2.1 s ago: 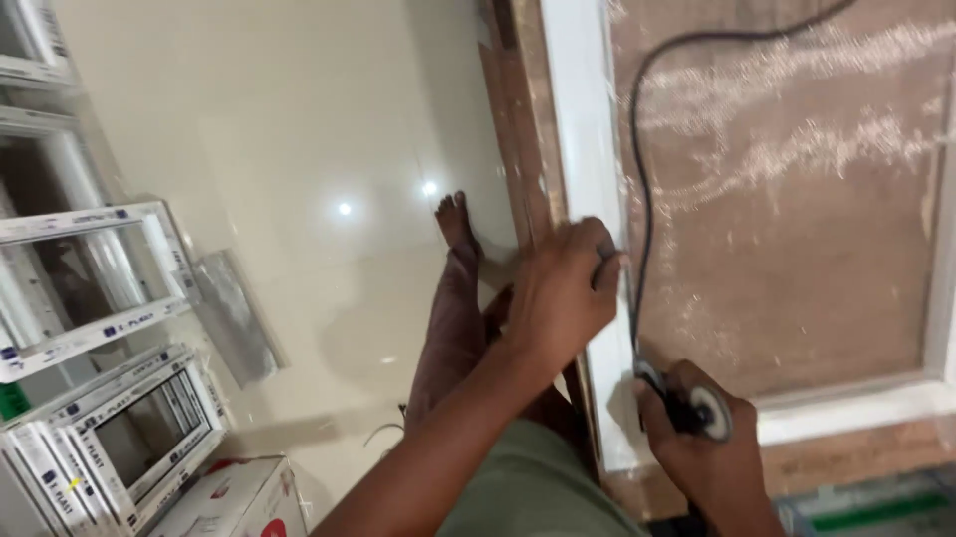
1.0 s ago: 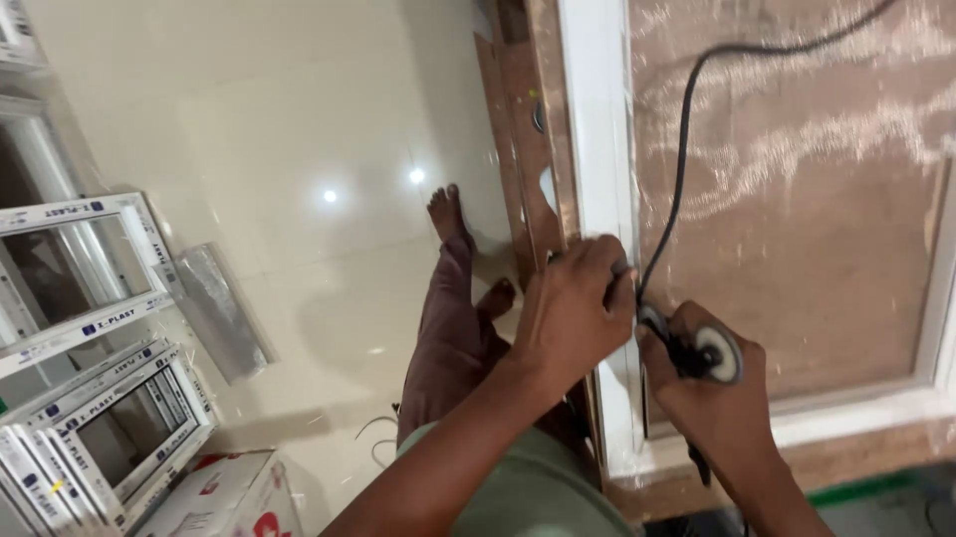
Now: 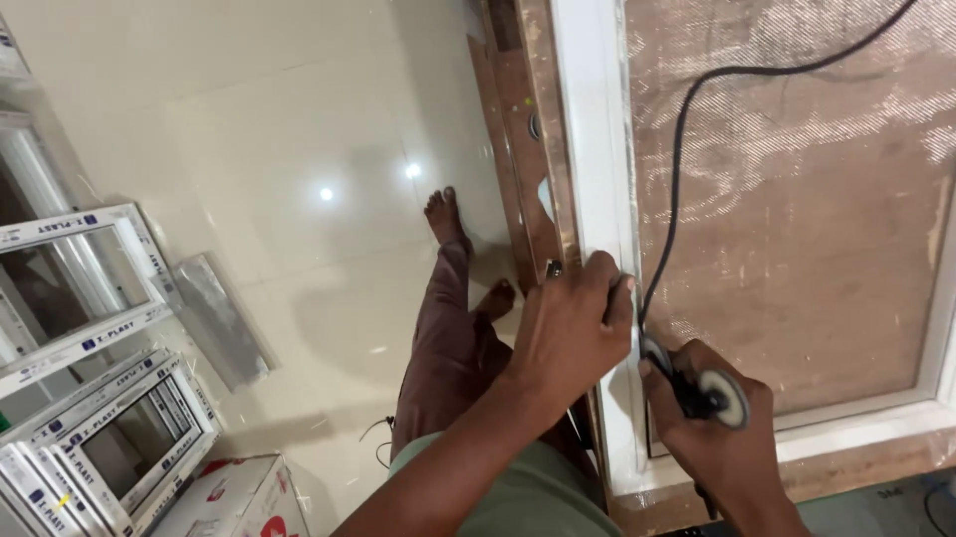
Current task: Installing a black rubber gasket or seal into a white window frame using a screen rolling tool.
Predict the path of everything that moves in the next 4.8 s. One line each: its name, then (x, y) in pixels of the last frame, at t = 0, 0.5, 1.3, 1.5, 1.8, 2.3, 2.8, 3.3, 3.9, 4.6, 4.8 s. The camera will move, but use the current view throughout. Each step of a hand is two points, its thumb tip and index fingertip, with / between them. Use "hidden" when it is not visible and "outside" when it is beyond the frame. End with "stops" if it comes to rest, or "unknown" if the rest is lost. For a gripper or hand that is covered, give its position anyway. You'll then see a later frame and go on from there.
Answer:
black double-wheel screen roller: (692, 388) (695, 390) (687, 322) (686, 341) (678, 335) (686, 298) (683, 300) (683, 294) (688, 265) (688, 239) (683, 231)
black rubber gasket cord: (723, 70) (704, 79) (707, 74) (715, 72) (711, 102) (712, 77) (709, 75) (717, 84) (721, 82) (718, 69) (726, 53)
left hand: (626, 285)/(610, 290) (624, 286)/(608, 292) (630, 284)/(608, 295) (633, 271)/(604, 274) (630, 253)/(603, 257) (626, 246)/(610, 248) (623, 242)/(604, 251) (625, 230)/(604, 235) (614, 206)/(597, 214) (616, 201)/(599, 207) (618, 193)/(599, 200)
right hand: (648, 367)/(666, 389) (646, 355)/(662, 372) (648, 320)/(675, 344) (646, 331)/(669, 347) (640, 322)/(664, 342) (645, 291)/(676, 315) (645, 279)/(677, 306) (646, 270)/(676, 293) (642, 251)/(678, 276) (641, 230)/(679, 255) (641, 228)/(672, 248)

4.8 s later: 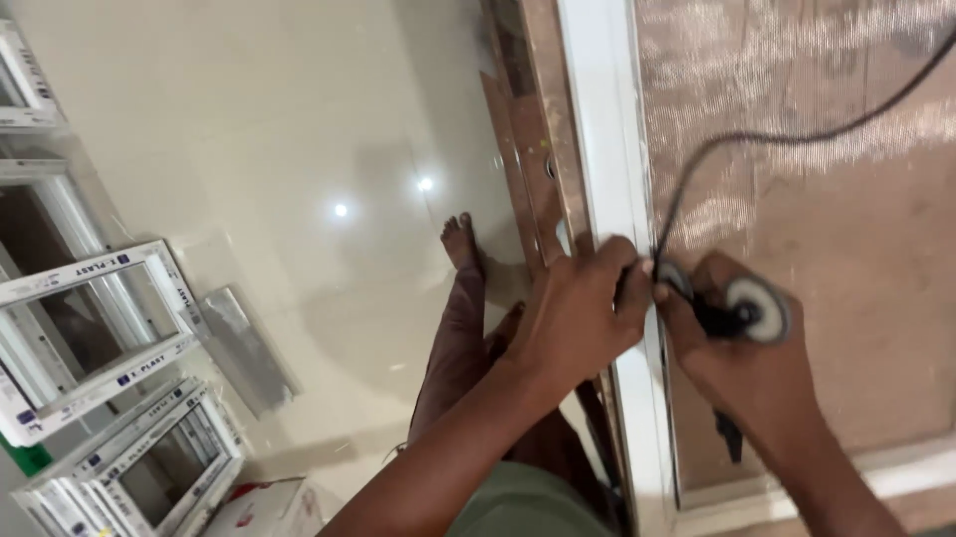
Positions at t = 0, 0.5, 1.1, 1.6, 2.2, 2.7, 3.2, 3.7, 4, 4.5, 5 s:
black double-wheel screen roller: (715, 310) (724, 297) (732, 341) (898, 406) (785, 459) (779, 464) (794, 448) (695, 328) (688, 346) (695, 336) (700, 337)
black rubber gasket cord: (762, 137) (768, 129) (792, 132) (833, 98) (833, 98) (833, 98) (833, 98) (927, 124) (941, 95) outside outside
left hand: (646, 274)/(627, 277) (646, 276)/(627, 282) (646, 209)/(631, 216) (650, 196)/(627, 211) (673, 342)/(674, 263) (647, 361)/(647, 284) (648, 280)/(623, 236) (655, 135)/(584, 117) outside outside outside
right hand: (671, 303)/(704, 329) (672, 290)/(700, 312) (672, 316)/(701, 335) (800, 351)/(839, 362) (739, 408)/(758, 410) (738, 416)/(755, 414) (744, 409)/(749, 401) (664, 321)/(665, 308) (649, 324)/(654, 323) (651, 311)/(662, 324) (653, 309)/(664, 320)

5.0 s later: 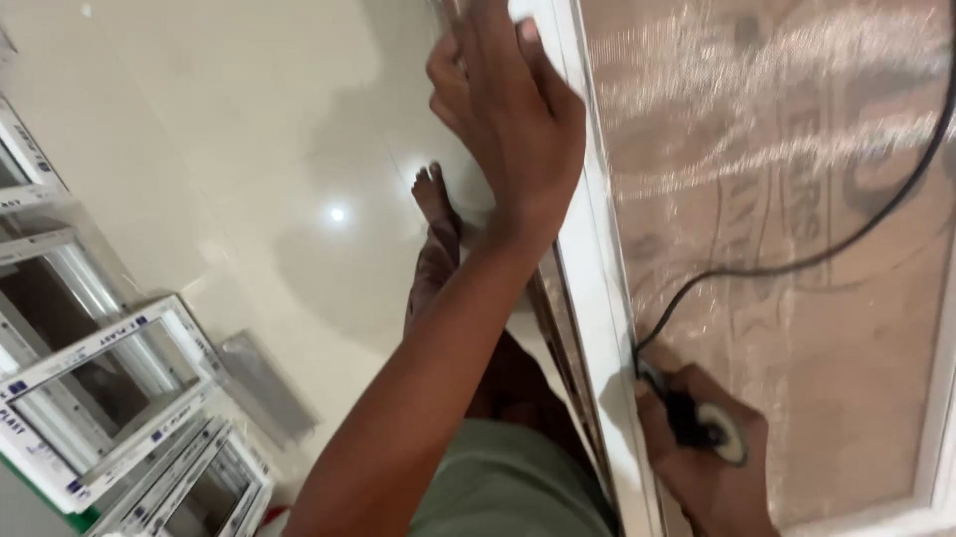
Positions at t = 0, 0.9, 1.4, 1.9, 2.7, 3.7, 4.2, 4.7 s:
black double-wheel screen roller: (687, 416) (698, 372) (698, 379) (692, 343) (694, 311) (688, 313) (694, 312) (685, 274)
black rubber gasket cord: (905, 194) (874, 197) (868, 207) (862, 190) (861, 147) (892, 98) (900, 96) (889, 71)
left hand: (528, 34)/outside (533, 31)/outside (537, 48)/outside (531, 48)/outside (541, 63)/outside (522, 38)/outside (531, 48)/outside (530, 49)/outside
right hand: (644, 389)/(655, 396) (649, 344)/(666, 359) (645, 337)/(667, 359) (639, 307)/(657, 325) (636, 283)/(655, 304) (639, 318)/(651, 338) (634, 288)/(650, 302) (626, 256)/(649, 273)

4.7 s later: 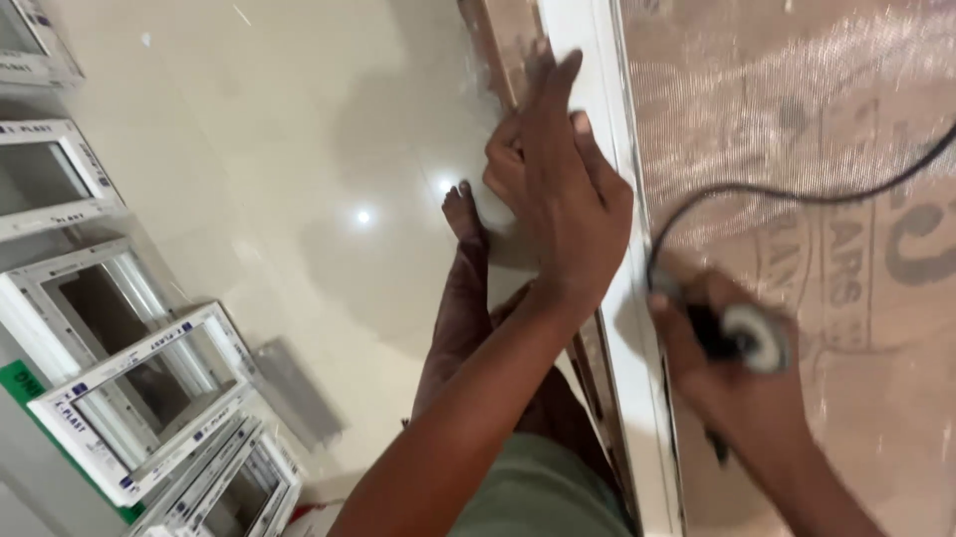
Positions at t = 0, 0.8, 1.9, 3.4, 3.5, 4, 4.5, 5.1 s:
black double-wheel screen roller: (717, 328) (725, 285) (727, 313) (712, 231) (731, 245) (723, 218) (732, 237) (706, 174)
black rubber gasket cord: (923, 163) (912, 131) (950, 55) outside outside outside outside outside
left hand: (575, 120)/(568, 70) (576, 132)/(568, 73) (584, 148)/(574, 79) (602, 183)/(600, 114) (601, 179)/(598, 114) (602, 178)/(600, 119) (610, 219)/(612, 152) (615, 249)/(615, 174)
right hand: (660, 308)/(681, 324) (660, 282)/(688, 309) (661, 269)/(687, 294) (659, 217)/(691, 241) (659, 211)/(685, 235) (660, 192)/(683, 212) (665, 215)/(685, 225) (657, 170)/(686, 195)

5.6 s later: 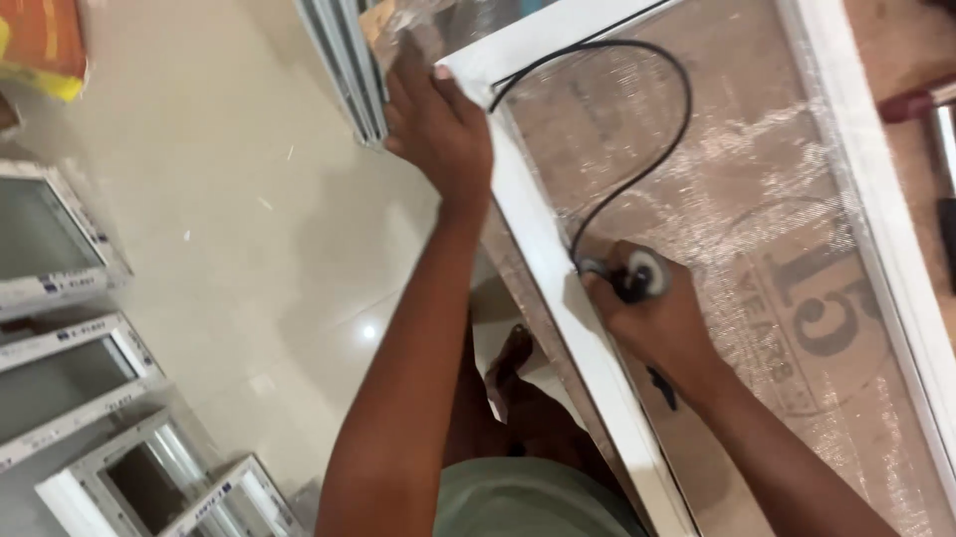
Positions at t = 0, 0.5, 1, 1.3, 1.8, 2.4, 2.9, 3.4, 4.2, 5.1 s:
black double-wheel screen roller: (623, 276) (608, 276) (606, 268) (637, 328) (629, 338) (626, 325) (620, 304) (633, 319) (624, 319) (621, 278)
black rubber gasket cord: (686, 87) (686, 102) (690, 94) (691, 105) (702, 160) (695, 160) (710, 151) (691, 149) (519, 113) (479, 92)
white window frame with mesh: (762, 351) (762, 351) (762, 351) (744, 350) (760, 370) (756, 344) stops
left hand: (445, 77)/(415, 36) (455, 102)/(437, 44) (467, 119)/(433, 43) (462, 122)/(431, 56) (476, 178)/(450, 118) (476, 176)/(453, 121) (482, 176)/(462, 118) (535, 175)/(542, 154) (476, 141)/(475, 138) (481, 149)/(473, 130)
right hand: (591, 282)/(600, 285) (579, 283)/(587, 283) (578, 274)/(598, 288) (602, 323)/(617, 335) (596, 338)/(603, 339) (593, 332)/(600, 326) (591, 312)/(605, 315) (599, 323)/(616, 330) (593, 317)/(612, 329) (593, 296)/(609, 298)

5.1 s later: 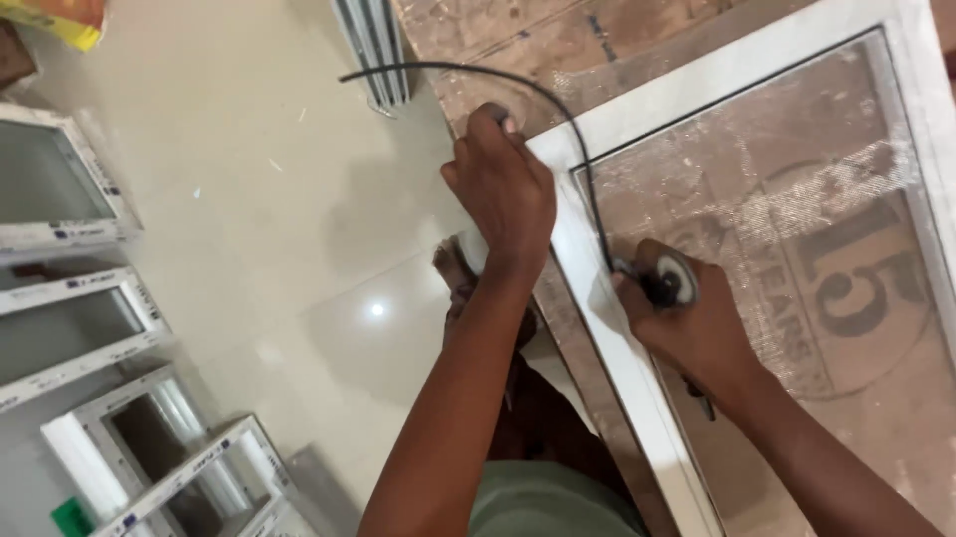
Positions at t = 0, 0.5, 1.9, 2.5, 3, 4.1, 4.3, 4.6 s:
black double-wheel screen roller: (653, 280) (644, 261) (653, 294) (639, 278) (638, 254) (647, 268) (641, 248) (631, 221)
black rubber gasket cord: (515, 78) (490, 79) (587, 78) (673, 98) (668, 97) (672, 91) (670, 86) (667, 96)
left hand: (513, 138)/(506, 118) (515, 145)/(510, 124) (565, 95)/(522, 18) (536, 90)/(506, 68) (529, 86)/(505, 67) (535, 85)/(518, 66) (531, 82)/(514, 64) (528, 78)/(510, 61)
right hand: (622, 298)/(639, 301) (613, 283)/(630, 280) (616, 287)/(639, 295) (607, 268)/(631, 277) (600, 247)/(627, 255) (607, 257)/(631, 262) (598, 236)/(622, 242) (595, 217)/(609, 220)

